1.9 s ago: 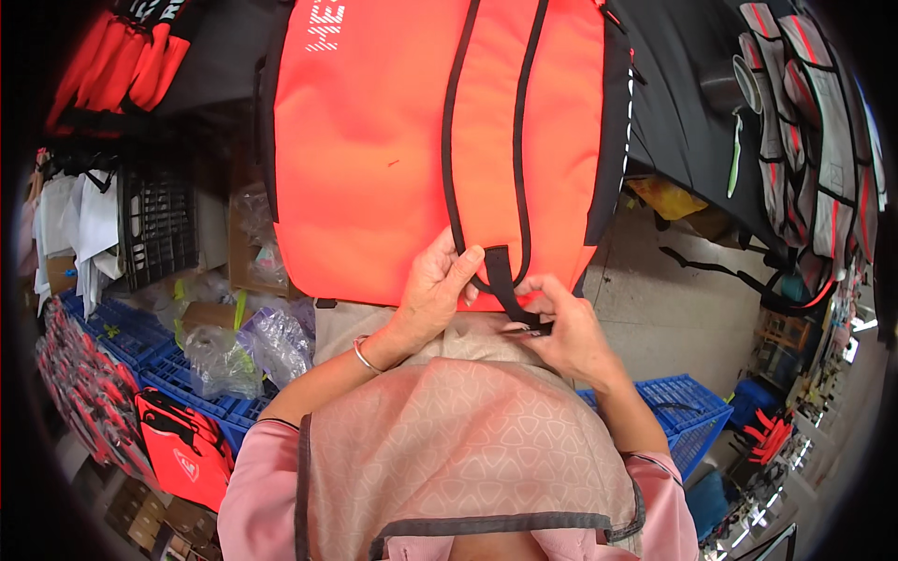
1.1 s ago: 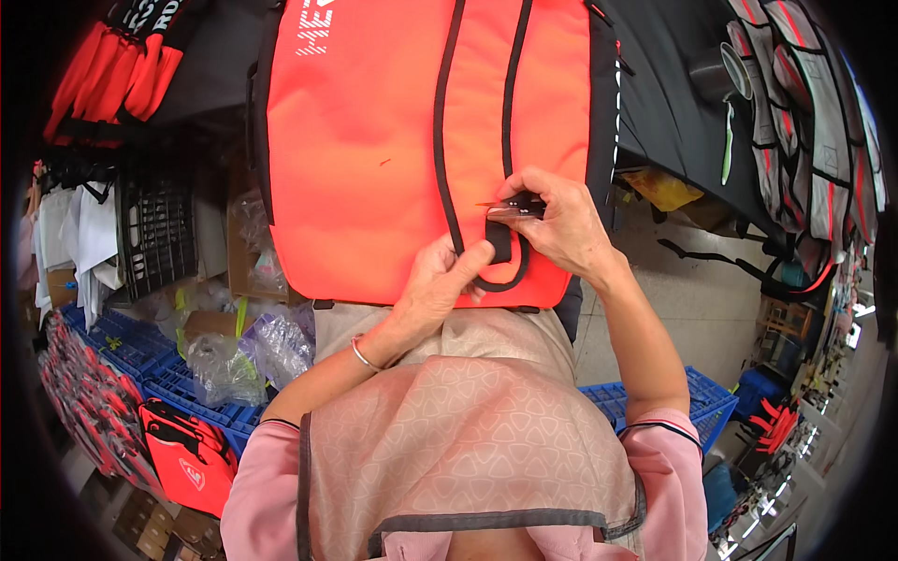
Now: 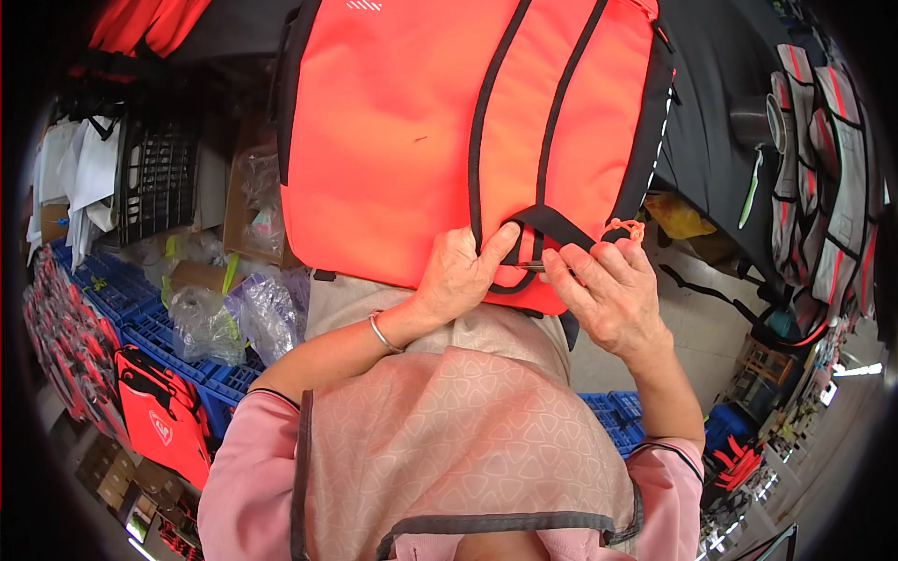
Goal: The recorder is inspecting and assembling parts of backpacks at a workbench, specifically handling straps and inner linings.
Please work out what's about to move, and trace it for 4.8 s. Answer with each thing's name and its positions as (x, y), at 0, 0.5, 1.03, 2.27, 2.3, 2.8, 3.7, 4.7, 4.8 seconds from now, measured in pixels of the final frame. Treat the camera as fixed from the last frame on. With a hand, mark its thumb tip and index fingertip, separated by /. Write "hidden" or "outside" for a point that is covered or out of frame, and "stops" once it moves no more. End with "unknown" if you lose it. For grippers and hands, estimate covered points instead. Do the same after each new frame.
thread snips with orange cord: (547, 265) (542, 263) (538, 246) (580, 341) (582, 347) (652, 200) (541, 17) outside outside
left hand: (514, 231)/(508, 241) (516, 230)/(502, 249) (519, 233)/(492, 259) (507, 227)/(512, 259) (508, 235)/(511, 263) (303, 128)/(283, 109) outside (444, 8)/outside outside
right hand: (560, 277)/(557, 259) (550, 275)/(552, 258) (556, 294)/(544, 276) (568, 358)/(572, 339) (573, 354)/(575, 335) (637, 185)/(635, 190) (528, 5)/outside outside outside

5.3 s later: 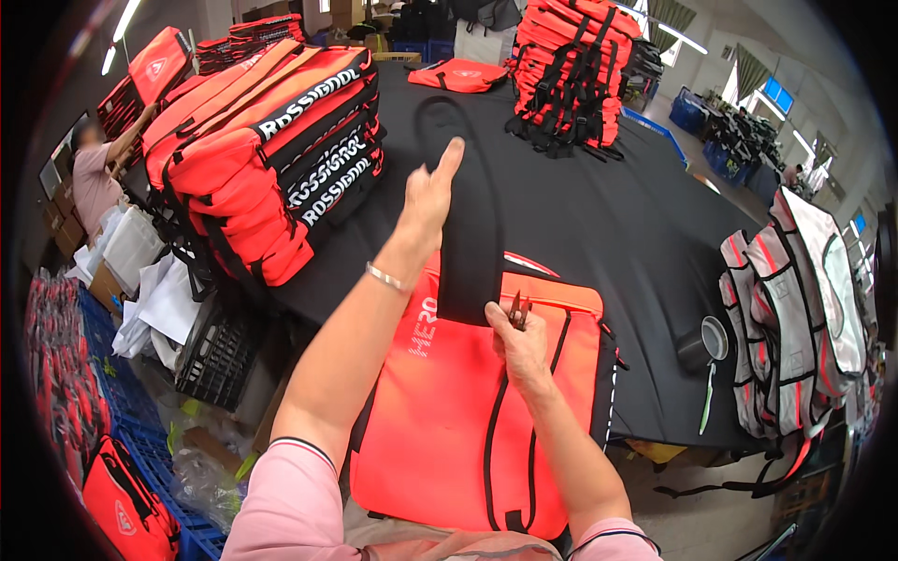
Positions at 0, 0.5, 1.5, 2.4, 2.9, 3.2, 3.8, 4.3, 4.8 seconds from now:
thread snips with orange cord: (519, 314) (659, 558) (538, 394) (539, 466) (532, 465) (543, 464) (556, 446) (574, 454) (567, 467)
left hand: (454, 155)/(460, 167) (493, 370)/(501, 373) (507, 443)/(504, 408) (494, 460)/(498, 447) (491, 462)/(499, 448) (491, 463)/(500, 449) (492, 468)/(499, 452) (484, 483)/(489, 475) (412, 496)/(429, 473)
right hand: (495, 302)/(498, 317) outside (505, 393)/(518, 401) (528, 468)/(539, 460) (520, 466)/(535, 461) (524, 466)/(536, 462) (540, 453)/(551, 445) (557, 449)/(560, 452) (548, 465)/(549, 461)

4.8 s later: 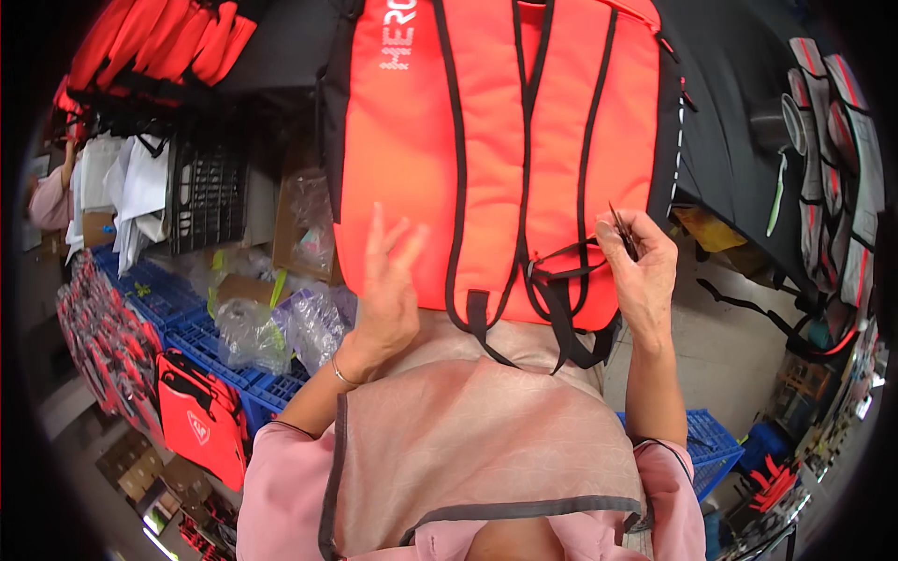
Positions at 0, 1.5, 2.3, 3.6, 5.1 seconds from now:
thread snips with orange cord: (623, 234) (541, 298) (556, 290) (543, 294) (536, 326)
left hand: (422, 278)/(437, 241) (502, 313)/(505, 295) (506, 307)/(513, 290) (509, 303)/(513, 289) (504, 295)/(515, 290)
right hand: (598, 227)/(598, 222) (537, 309)/(555, 285) (534, 300)/(558, 273) (536, 304)/(559, 293) (538, 315)/(537, 292)

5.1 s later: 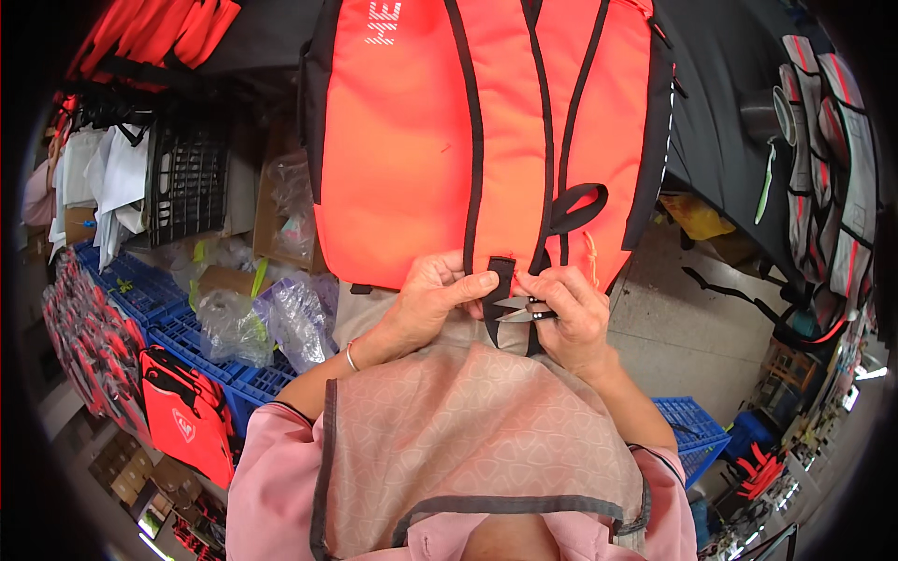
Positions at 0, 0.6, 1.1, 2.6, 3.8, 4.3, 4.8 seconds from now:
neon red HERO backpack: (488, 101) (486, 104) (486, 107) (482, 105) (516, 103) (518, 104) (537, 107)
thread snips with orange cord: (526, 309) (575, 303) (564, 301) (566, 159) (482, 107) (335, 105) (427, 68)
left hand: (493, 276)/(504, 272) (502, 276)/(512, 271) (504, 277)/(514, 273) (524, 226)/(526, 196) (397, 246)/(350, 225) (375, 238)/(402, 213) (405, 227)/(379, 203)
right hand: (528, 298)/(528, 273) (544, 305)/(552, 287) (558, 303)/(553, 290) (545, 162)/(542, 173) (417, 116)/(444, 120) (315, 121)/(363, 108) (366, 79)/(390, 100)

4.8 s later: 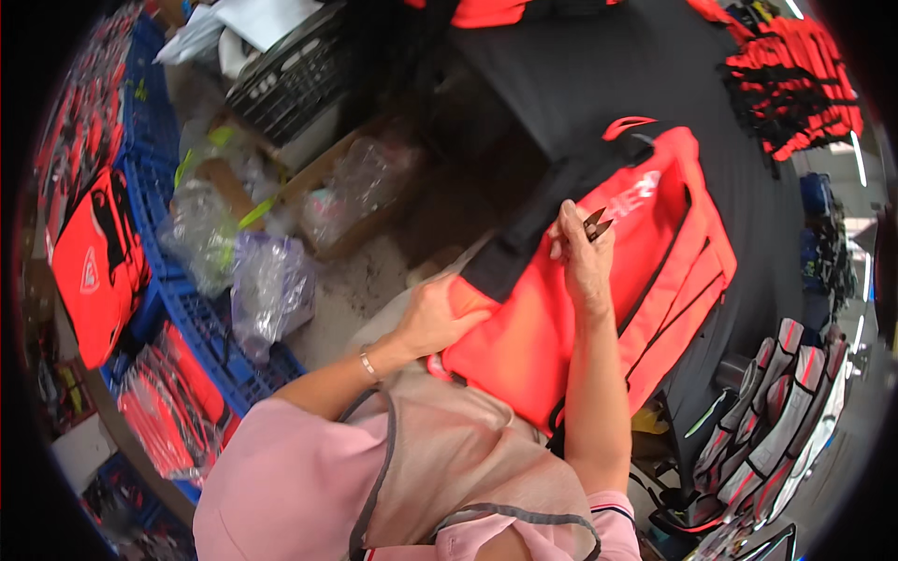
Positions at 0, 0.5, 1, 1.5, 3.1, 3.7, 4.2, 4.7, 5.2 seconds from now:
neon red HERO backpack: (596, 280) (584, 274) (581, 269) (570, 259) (567, 256) (568, 255) (567, 252) (551, 206) (536, 196)
thread snips with orange cord: (593, 227) (606, 182) (593, 187) (672, 211) (721, 323) stops
green and white toothbrush: (709, 411) (709, 411) (709, 411) (709, 411) (704, 404) (733, 390) (734, 392) (732, 392) (726, 398)
left hand: (485, 315)/(474, 280) (541, 205)/(535, 161) (530, 185)/(531, 151) (505, 153)/(500, 151) (500, 130)/(485, 126) (419, 171)/(421, 146) (461, 317)/(445, 239) (435, 127)/(462, 70) (686, 248)/(720, 228)
right hand: (565, 204)/(563, 230) (586, 168)/(589, 202) (578, 184)/(580, 196) (678, 223)/(671, 214) (693, 412)/(697, 416) (736, 406)/(735, 403) (737, 404)/(736, 404) (730, 409)/(729, 407) (719, 412)/(719, 411)

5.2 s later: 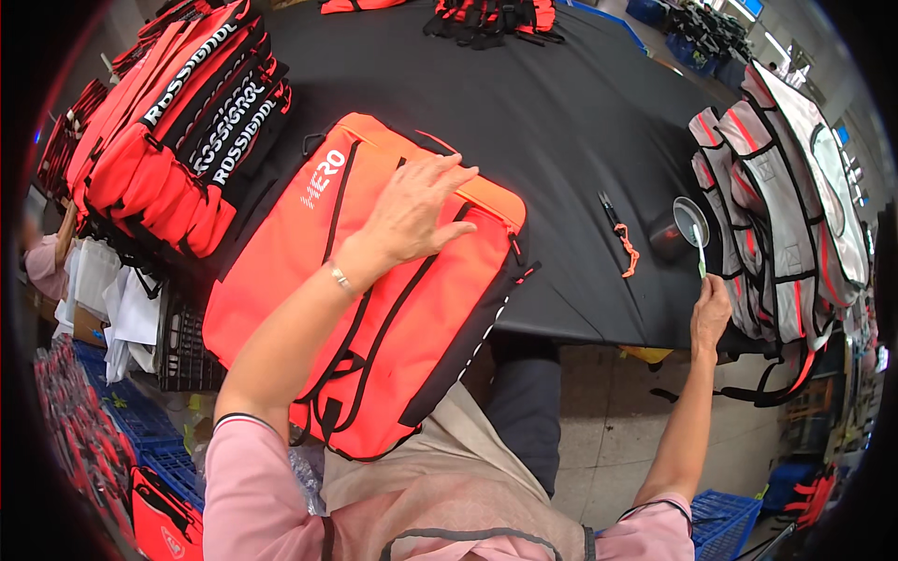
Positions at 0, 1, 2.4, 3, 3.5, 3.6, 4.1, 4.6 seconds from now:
neon red HERO backpack: (372, 288) (379, 295) (373, 307) (367, 320) (373, 317) (375, 317) (379, 319) (386, 319)
green and white toothbrush: (702, 257) (509, 250) (468, 237) (428, 220) (386, 191) (379, 189) (375, 195) (395, 204)
left hand: (459, 222)/(465, 171) (439, 273)/(452, 246) (386, 231)/(395, 192) (374, 256)/(377, 221) (377, 257)/(380, 224) (378, 256)/(380, 223) (383, 258)/(384, 226) (390, 260)/(388, 227)
right hand: (706, 277)/(707, 274) (549, 269)/(539, 252) (507, 260)/(498, 241) (469, 236)/(461, 225) (435, 212)/(431, 202) (423, 212)/(420, 199) (422, 218)/(412, 201) (449, 218)/(429, 204)

